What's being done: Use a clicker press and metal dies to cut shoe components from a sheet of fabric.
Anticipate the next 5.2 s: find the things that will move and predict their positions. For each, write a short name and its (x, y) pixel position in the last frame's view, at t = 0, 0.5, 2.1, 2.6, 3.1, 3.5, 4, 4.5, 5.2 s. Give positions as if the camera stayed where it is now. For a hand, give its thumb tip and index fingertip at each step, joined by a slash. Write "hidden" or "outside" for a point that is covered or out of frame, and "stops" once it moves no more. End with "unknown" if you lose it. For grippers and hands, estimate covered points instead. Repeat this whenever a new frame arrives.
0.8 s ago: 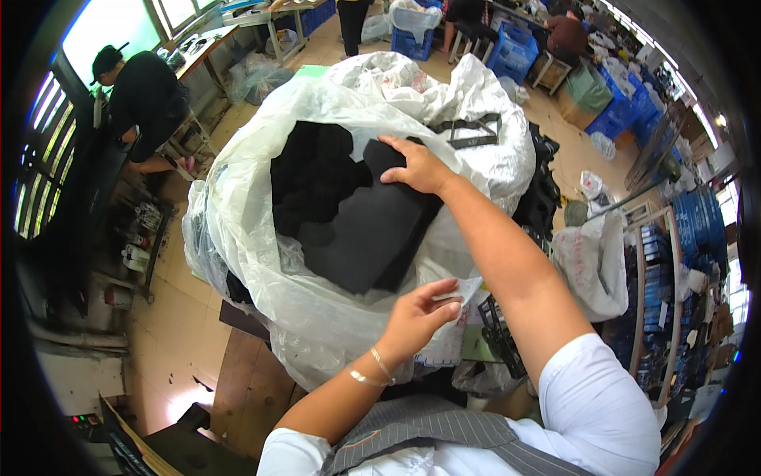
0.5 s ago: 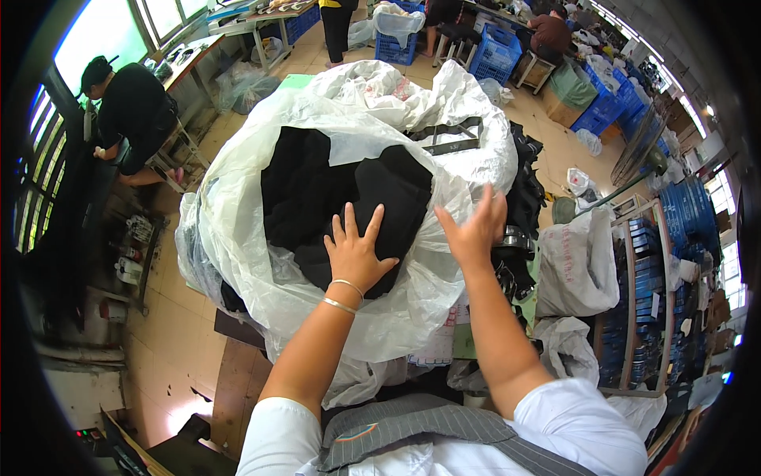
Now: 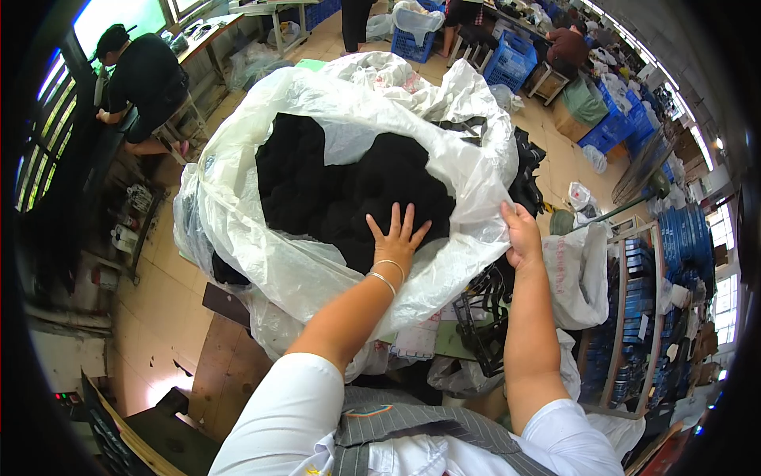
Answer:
stack of black cut fabric pieces: (392, 198) (361, 209) hidden hidden hidden hidden hidden hidden hidden
metal cutting die: hidden hidden (117, 445) (117, 445) (123, 458) outside outside stops
left hand: (407, 244)/(428, 223) (399, 252)/(409, 230) unknown
right hand: (503, 200)/(495, 199) (434, 296)/(438, 281) (111, 157)/(119, 143) (115, 411)/(109, 419) (118, 439)/(116, 442) outside outside outside unknown

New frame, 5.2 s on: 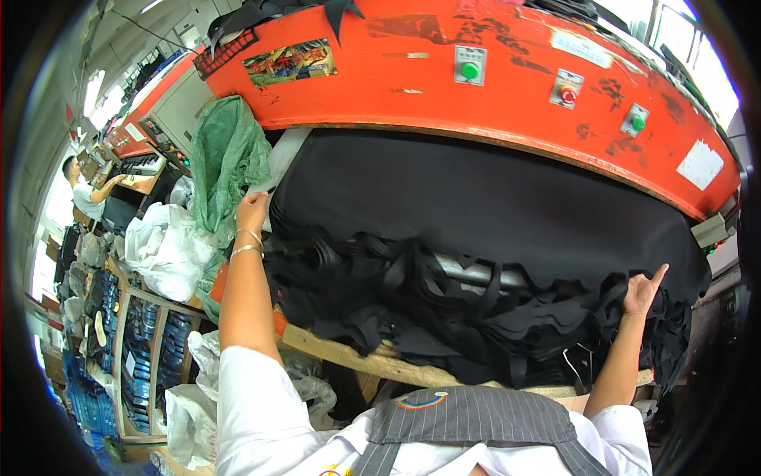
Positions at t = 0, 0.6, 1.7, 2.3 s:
black fabric sheet with cut-outs: (452, 244) (444, 240) (460, 245) (547, 251)
left hand: (265, 190)/(265, 193) (282, 166)/(275, 172) (331, 255)/(308, 254) (375, 220)/(360, 206)
right hand: (661, 261)/(637, 246) (621, 249)/(618, 255) (617, 260)/(621, 257) (654, 244)/(653, 244)

